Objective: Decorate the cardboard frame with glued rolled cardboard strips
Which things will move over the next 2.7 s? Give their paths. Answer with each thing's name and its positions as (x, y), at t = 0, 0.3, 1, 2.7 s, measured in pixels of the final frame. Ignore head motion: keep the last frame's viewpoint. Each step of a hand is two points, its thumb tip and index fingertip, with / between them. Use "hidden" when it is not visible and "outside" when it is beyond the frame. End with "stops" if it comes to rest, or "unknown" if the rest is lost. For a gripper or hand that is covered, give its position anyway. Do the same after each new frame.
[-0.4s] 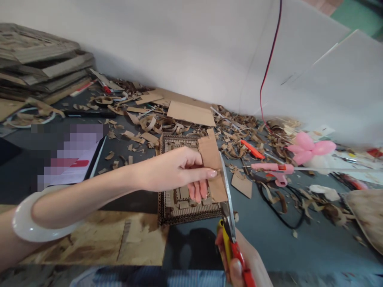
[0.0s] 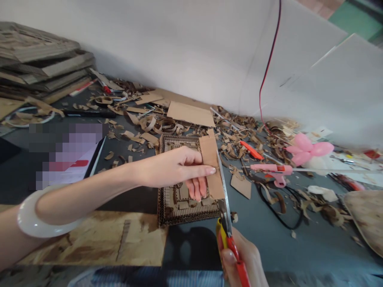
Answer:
red and yellow handled scissors: (228, 230) (227, 228) (225, 225) (263, 218)
small rectangular cardboard piece: (212, 166) (211, 166) (213, 176) hidden
left hand: (215, 173)/(207, 191) (213, 164)/(208, 183) (218, 166)/(210, 189) (167, 155)/(160, 145)
right hand: (226, 247)/(225, 257) (226, 247)/(219, 253) (219, 239)/(222, 254) (268, 225)/(275, 222)

